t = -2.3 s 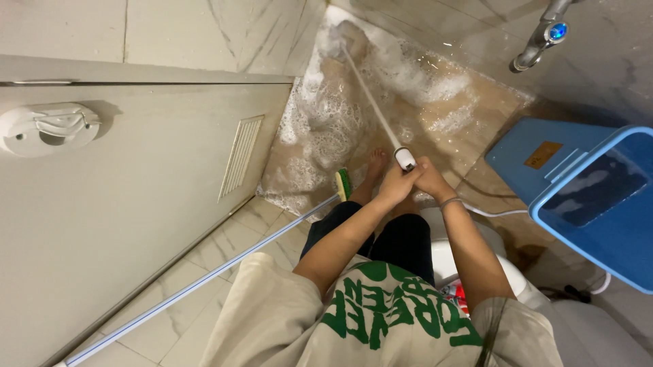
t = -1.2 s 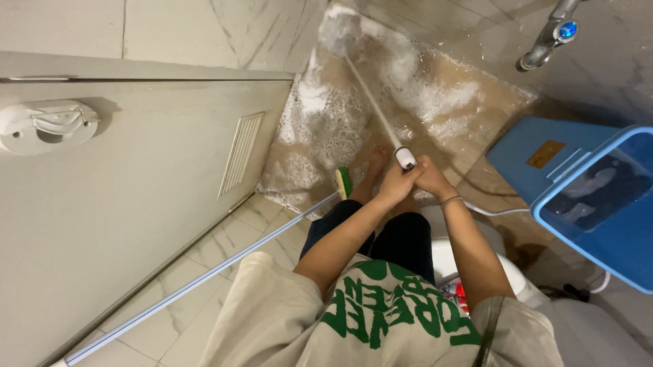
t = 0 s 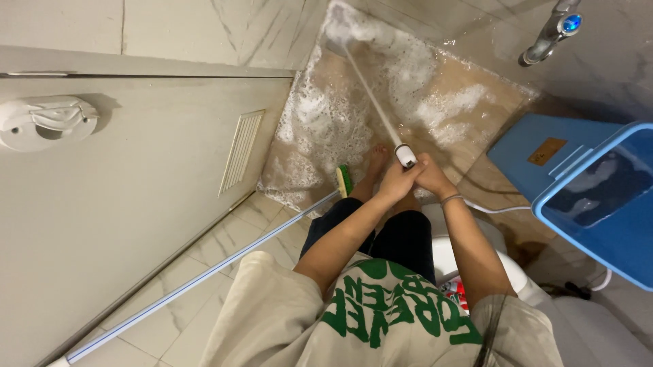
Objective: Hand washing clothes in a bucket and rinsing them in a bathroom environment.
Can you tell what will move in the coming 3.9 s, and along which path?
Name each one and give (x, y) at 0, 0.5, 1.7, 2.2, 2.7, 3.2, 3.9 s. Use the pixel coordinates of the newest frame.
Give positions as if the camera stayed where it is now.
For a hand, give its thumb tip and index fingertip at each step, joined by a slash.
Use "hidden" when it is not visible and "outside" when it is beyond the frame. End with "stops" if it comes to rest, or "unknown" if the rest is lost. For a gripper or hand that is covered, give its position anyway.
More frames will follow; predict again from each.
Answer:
white handheld bidet sprayer: (405, 156) (406, 156) (409, 172) (411, 172) (411, 171) (418, 175) (504, 226)
left hand: (425, 162)/(419, 166) (426, 163)/(417, 163) (424, 177)/(426, 177) (426, 177)/(427, 176) (425, 176)/(426, 176) (433, 181)/(432, 176) (470, 202)/(473, 191)
right hand: (406, 170)/(409, 172) (407, 168)/(407, 170) (408, 187)/(409, 186) (412, 187)/(414, 187) (411, 186)/(412, 186) (417, 190)/(413, 186) (490, 228)/(506, 223)

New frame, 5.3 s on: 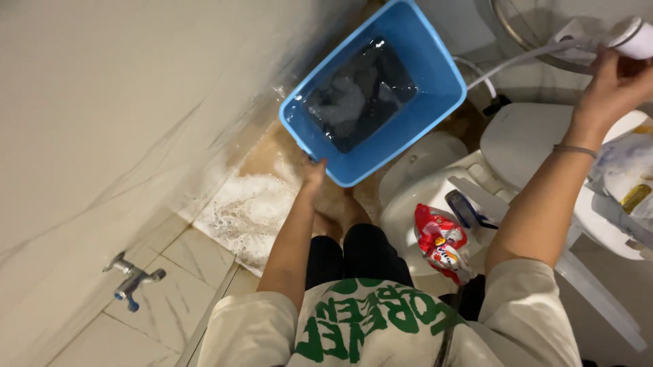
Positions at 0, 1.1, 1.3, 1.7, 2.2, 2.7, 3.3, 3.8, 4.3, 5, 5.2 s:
blue rectangular plastic bucket: (371, 94) (390, 81) (391, 77) (368, 106) stops
left hand: (327, 155)/(311, 147) (295, 200)/(290, 191) (294, 208)/(290, 200) (285, 211)/(281, 204) (263, 220)/(257, 212) (252, 242)/(247, 235) (232, 262)/(229, 255) (230, 261)/(227, 255) (228, 261)/(227, 253) (227, 264)/(226, 254) (228, 259)/(227, 249)
right hand: (609, 54)/(629, 40) (349, 178)/(338, 164) (359, 169)/(350, 159) (354, 172)/(349, 162) (282, 168)/(278, 169) (173, 275)/(153, 277) (143, 268)/(148, 260) (127, 258)/(150, 247) (130, 258)/(153, 247) (135, 258)/(155, 250) (145, 259)/(155, 253)

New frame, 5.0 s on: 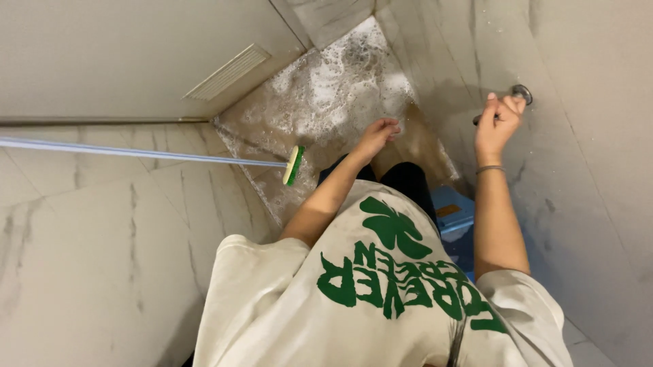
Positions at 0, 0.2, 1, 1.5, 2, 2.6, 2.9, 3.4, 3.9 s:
blue rectangular plastic bucket: (456, 226) (456, 226) (456, 226) (456, 226) (456, 226) (456, 226) (456, 226) (496, 294) (492, 300)
left hand: (395, 126)/(398, 121) (399, 128)/(403, 124) (424, 183)/(426, 180) (429, 203)/(432, 200) (416, 195)/(420, 192) (412, 192)/(413, 189) (410, 192)/(409, 189) (427, 196)/(423, 192) (434, 209)/(433, 201)
right hand: (491, 94)/(486, 114) (482, 100)/(483, 112) (490, 310)/(484, 305) outside outside (445, 338)/(448, 338) (406, 250)/(405, 252) (394, 219)/(393, 221) (392, 221)/(393, 221)

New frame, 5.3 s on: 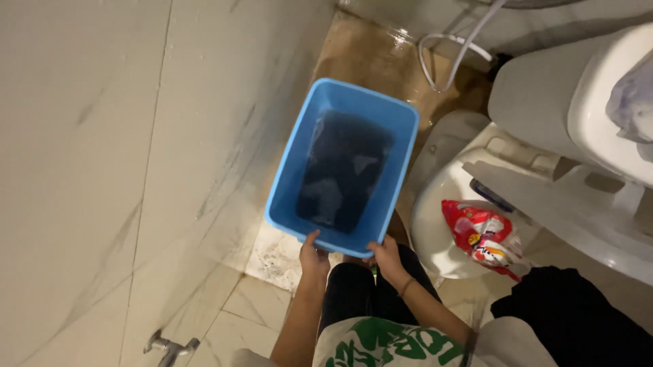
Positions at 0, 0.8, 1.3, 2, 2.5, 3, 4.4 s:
blue rectangular plastic bucket: (343, 168) (364, 124) (365, 102) (387, 90) (383, 85) (389, 81) (389, 79)
left hand: (318, 232)/(315, 227) (342, 170)/(338, 171) (347, 120)/(346, 117) (375, 88)/(381, 86) (369, 82)/(375, 79) (378, 71)/(384, 68) (378, 69)/(386, 68)
right hand: (370, 245)/(367, 242) (403, 178)/(400, 178) (413, 121)/(411, 125) (440, 96)/(438, 102) (435, 83)/(434, 90) (446, 72)/(442, 80) (448, 66)/(444, 75)

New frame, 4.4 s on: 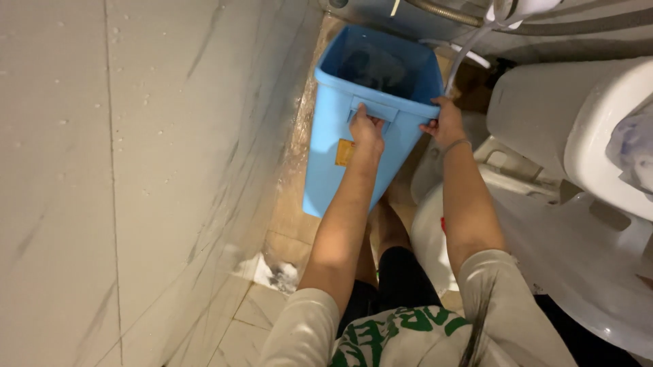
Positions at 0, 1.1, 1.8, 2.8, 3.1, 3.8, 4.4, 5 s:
blue rectangular plastic bucket: (373, 110) (336, 197) (335, 210) (339, 207) (341, 205) (343, 198) stops
left hand: (360, 103)/(369, 100) (318, 242)/(323, 242) (298, 274)/(297, 275) (303, 277)/(308, 281) (302, 277)/(307, 281) (308, 273)/(306, 277) stops
right hand: (434, 96)/(431, 105) (402, 228)/(400, 226) (393, 208)/(388, 195) (399, 212)/(397, 206) (401, 214)/(400, 208) (402, 210)/(402, 201) (400, 203)/(398, 196) (401, 204)/(398, 199)

